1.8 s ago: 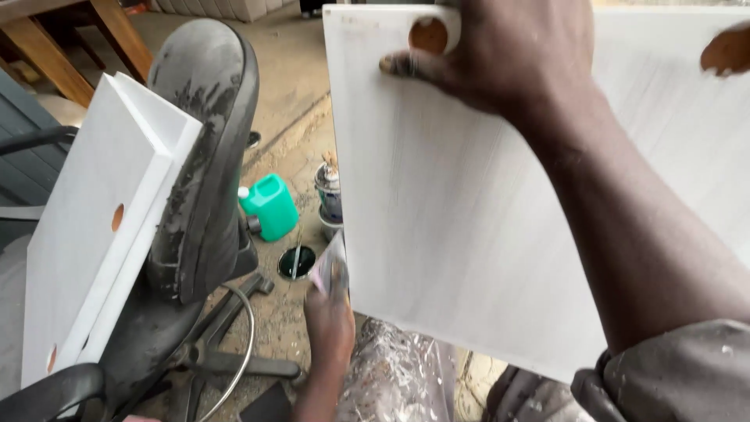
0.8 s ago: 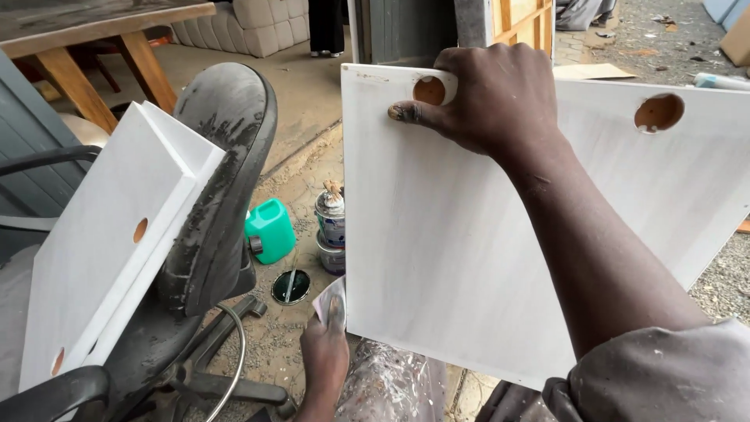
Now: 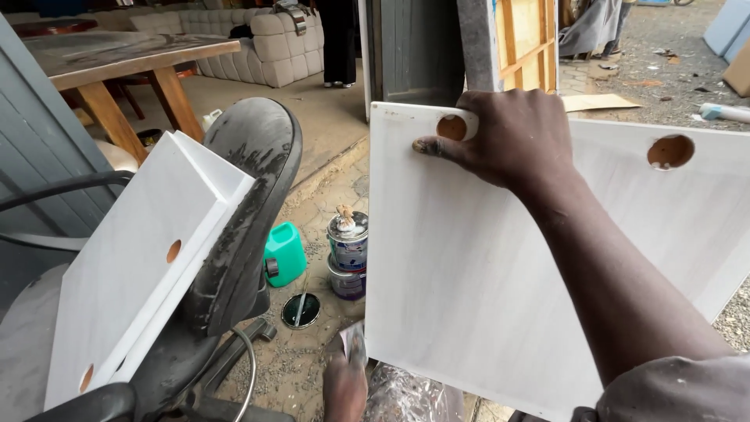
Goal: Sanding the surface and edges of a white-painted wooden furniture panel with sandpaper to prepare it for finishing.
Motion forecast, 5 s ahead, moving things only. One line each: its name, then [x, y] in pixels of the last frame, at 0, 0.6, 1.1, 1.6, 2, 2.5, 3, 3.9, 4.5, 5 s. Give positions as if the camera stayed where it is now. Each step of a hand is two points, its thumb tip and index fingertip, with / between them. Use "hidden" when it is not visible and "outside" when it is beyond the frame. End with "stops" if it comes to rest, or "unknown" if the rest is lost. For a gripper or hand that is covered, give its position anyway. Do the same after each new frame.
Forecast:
white wooden panel with two hinge holes: [541, 267] [542, 276] [547, 278] [549, 281] [549, 279] [552, 273] [552, 273] [537, 276] [543, 261] [545, 273]
folded sandpaper sheet: [353, 342] [351, 359] [350, 298] [356, 92] [358, 332] [367, 341] [361, 284] [343, 246] [346, 265] [355, 348]
left hand: [354, 335]/[361, 361] [357, 340]/[360, 347] [355, 303]/[367, 327] [356, 107]/[371, 126] [366, 317]/[372, 320] [372, 325]/[373, 345] [366, 271]/[365, 266] [355, 240]/[347, 218] [352, 267]/[350, 246] [358, 332]/[368, 367]
right hand: [421, 150]/[465, 113] [421, 151]/[466, 113] [423, 150]/[468, 110] [418, 152]/[468, 116] [423, 151]/[467, 113] [426, 150]/[471, 122] [410, 153]/[470, 137] [404, 144]/[454, 116] [410, 145]/[462, 114] [421, 145]/[473, 124]

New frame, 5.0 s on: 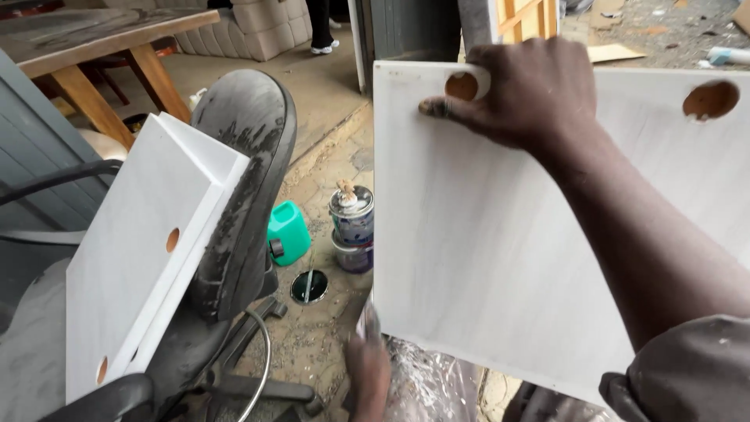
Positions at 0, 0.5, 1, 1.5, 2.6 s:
folded sandpaper sheet: [368, 319] [370, 295] [363, 262] [359, 256] [362, 311]
left hand: [371, 304]/[382, 336] [390, 288]/[360, 288] [370, 250]/[369, 229] [367, 264]/[367, 264] [370, 314]/[379, 331]
right hand: [427, 105]/[482, 79] [443, 74]/[483, 79] [468, 72]/[483, 63] [444, 71]/[492, 73] [456, 75]/[492, 74]

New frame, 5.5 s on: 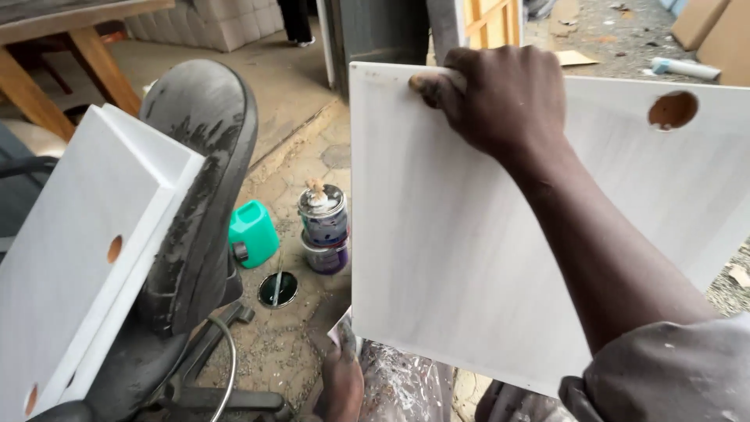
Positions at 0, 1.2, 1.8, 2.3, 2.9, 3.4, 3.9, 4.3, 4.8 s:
white wooden panel with two hinge holes: [533, 237] [544, 251] [531, 257] [583, 217] [545, 255] [550, 278] [553, 279] [535, 271] [537, 253]
folded sandpaper sheet: [342, 329] [338, 327] [321, 240] [324, 312] [327, 128] [327, 253] [335, 336] [326, 282] [328, 274]
left hand: [347, 322]/[366, 356] [351, 313]/[348, 307] [339, 238]/[348, 235] [334, 299]/[342, 299] [327, 122]/[326, 168] [337, 261]/[336, 252] [342, 323]/[360, 359] [336, 280]/[339, 260] [334, 272]/[349, 301]
right hand: [420, 86]/[458, 85] [429, 84]/[475, 94] outside outside [431, 127]/[441, 95] [407, 163]/[435, 111] [409, 169]/[438, 113] [396, 156]/[429, 103] [406, 153]/[454, 112]

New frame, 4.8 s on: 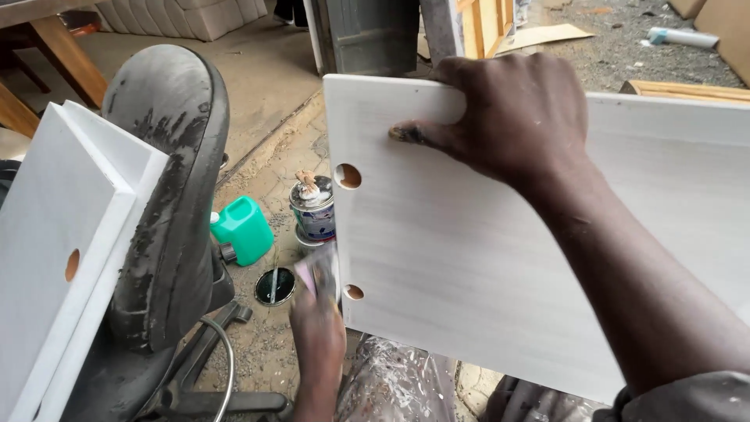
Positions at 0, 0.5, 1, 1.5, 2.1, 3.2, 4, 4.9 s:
white wooden panel with two hinge holes: [545, 240] [550, 246] [570, 252] [577, 244] [572, 245] [566, 239] [541, 250] [561, 257]
folded sandpaper sheet: [319, 270] [316, 238] [335, 273] [327, 233] [334, 77] [322, 227] [321, 250] [322, 65]
left hand: [324, 268]/[342, 297] [330, 229]/[332, 226] [350, 269]/[352, 286] [347, 236]/[357, 241] [334, 103]/[351, 142] [333, 228]/[335, 244] [328, 257]/[336, 289] [319, 113]/[352, 148]
right hand: [395, 135]/[448, 86] [395, 138]/[442, 114] [400, 133]/[413, 73] [410, 128]/[400, 64] [396, 128]/[388, 60] [390, 134]/[382, 59] [387, 135]/[388, 59] [393, 133]/[385, 67]

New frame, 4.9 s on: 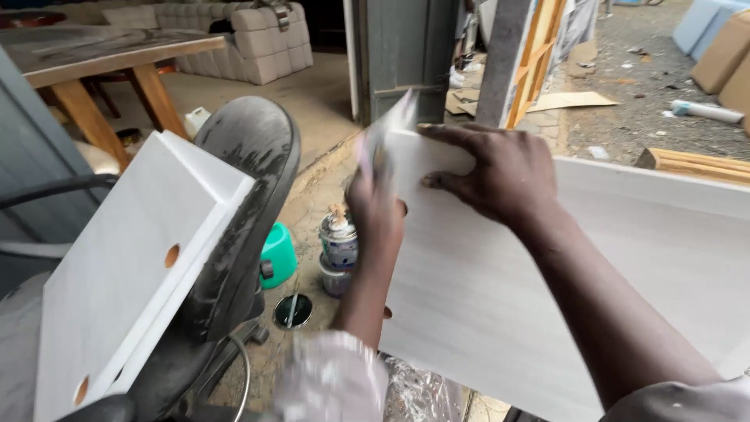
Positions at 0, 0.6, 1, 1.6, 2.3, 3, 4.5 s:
white wooden panel with two hinge holes: [562, 287] [580, 296] [566, 290] [555, 283] [545, 282] [530, 276] [569, 288]
folded sandpaper sheet: [387, 129] [375, 205] [392, 97] [378, 145] [328, 337] [350, 263] [382, 299]
left hand: [380, 162]/[401, 189] [386, 202]/[387, 202] [390, 121]/[397, 158] [407, 171]/[388, 153] [319, 339]/[320, 339] [363, 255]/[369, 267] [388, 286]/[394, 295]
right hand: [435, 181]/[433, 133] [436, 178]/[432, 130] [428, 176]/[426, 121] [435, 172]/[433, 123] [411, 176]/[416, 130] [369, 131]/[391, 150] [441, 176]/[495, 169]

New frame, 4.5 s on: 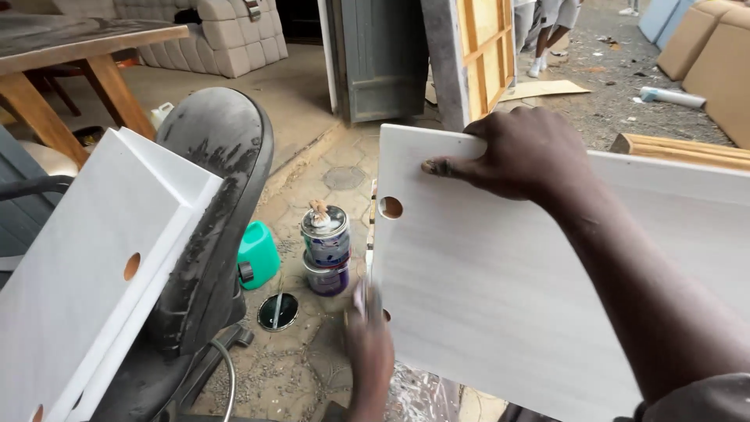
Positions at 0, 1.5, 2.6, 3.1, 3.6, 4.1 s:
white wooden panel with two hinge holes: [560, 281] [525, 263] [551, 276] [539, 267] [541, 275] [539, 269]
folded sandpaper sheet: [366, 299] [326, 309] [339, 340] [352, 102] [346, 247] [356, 350]
left hand: [371, 285]/[378, 294] [329, 314]/[344, 340] [352, 333]/[358, 335] [357, 143]/[356, 168] [354, 231]/[355, 219] [361, 341]/[366, 350]
right hand: [423, 167]/[480, 158] [396, 172]/[425, 131] [400, 169]/[441, 104] [399, 162]/[437, 129] [399, 163]/[437, 128] [417, 158]/[457, 134]

